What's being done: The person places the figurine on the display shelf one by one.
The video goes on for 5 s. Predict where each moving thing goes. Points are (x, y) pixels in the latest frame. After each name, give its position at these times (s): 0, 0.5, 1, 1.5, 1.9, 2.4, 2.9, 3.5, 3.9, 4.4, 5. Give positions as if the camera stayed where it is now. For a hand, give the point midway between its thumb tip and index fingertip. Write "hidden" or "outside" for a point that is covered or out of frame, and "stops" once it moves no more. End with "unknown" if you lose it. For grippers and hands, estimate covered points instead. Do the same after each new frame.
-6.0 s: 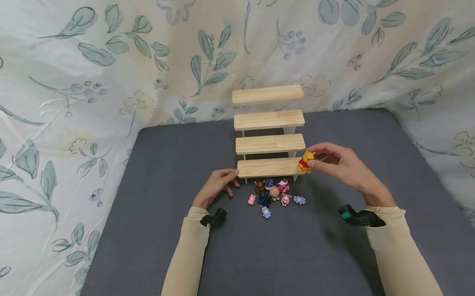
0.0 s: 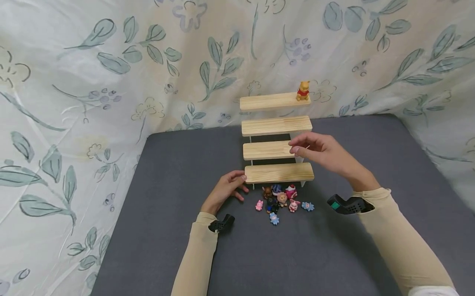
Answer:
right hand: (295, 147) (294, 170) (297, 184) (296, 192) (296, 195) (295, 195) (292, 192) (293, 193) (294, 193) (297, 194) (298, 186)

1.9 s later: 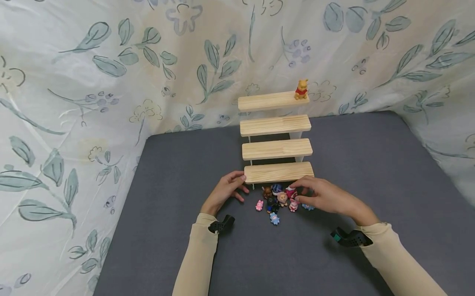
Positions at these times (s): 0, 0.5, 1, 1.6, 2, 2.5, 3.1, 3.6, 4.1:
pink and white bear figurine: (291, 192) (291, 193) (291, 194) (292, 193) (292, 194) (292, 194) (294, 187) (294, 175) (294, 158)
right hand: (296, 194) (294, 194) (291, 191) (292, 192) (293, 193) (296, 193) (297, 185) (299, 173) (300, 158)

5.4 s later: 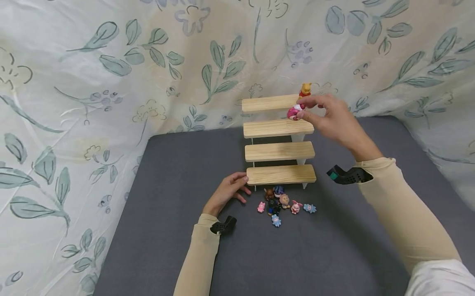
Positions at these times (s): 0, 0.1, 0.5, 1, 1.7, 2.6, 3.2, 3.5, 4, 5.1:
pink and white bear figurine: (295, 113) (295, 108) (293, 97) (290, 88) (289, 85) (282, 90) (279, 94) (280, 96) (281, 97) (284, 98)
right hand: (300, 108) (300, 105) (298, 94) (294, 83) (292, 77) (285, 83) (282, 88) (281, 90) (283, 90) (284, 78)

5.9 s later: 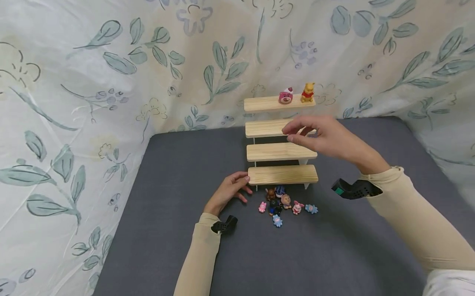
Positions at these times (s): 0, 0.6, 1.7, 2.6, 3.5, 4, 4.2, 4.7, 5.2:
brown animal figurine: (271, 195) (271, 195) (271, 195) (271, 200) (273, 201) (274, 196) (274, 194) (276, 184) (278, 169)
right hand: (289, 136) (288, 173) (276, 199) (275, 201) (277, 205) (277, 200) (275, 197) (279, 183) (282, 169)

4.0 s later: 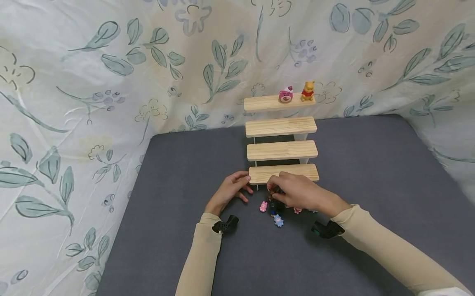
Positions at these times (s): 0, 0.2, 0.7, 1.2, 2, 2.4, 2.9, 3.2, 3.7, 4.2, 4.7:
brown animal figurine: (272, 192) (272, 190) (274, 180) (276, 165) (279, 141) (278, 119) (269, 101) (268, 91) (265, 87) (264, 92) (266, 98)
right hand: (273, 195) (271, 192) (274, 177) (278, 163) (281, 136) (280, 113) (272, 94) (271, 83) (266, 81) (264, 86) (266, 90)

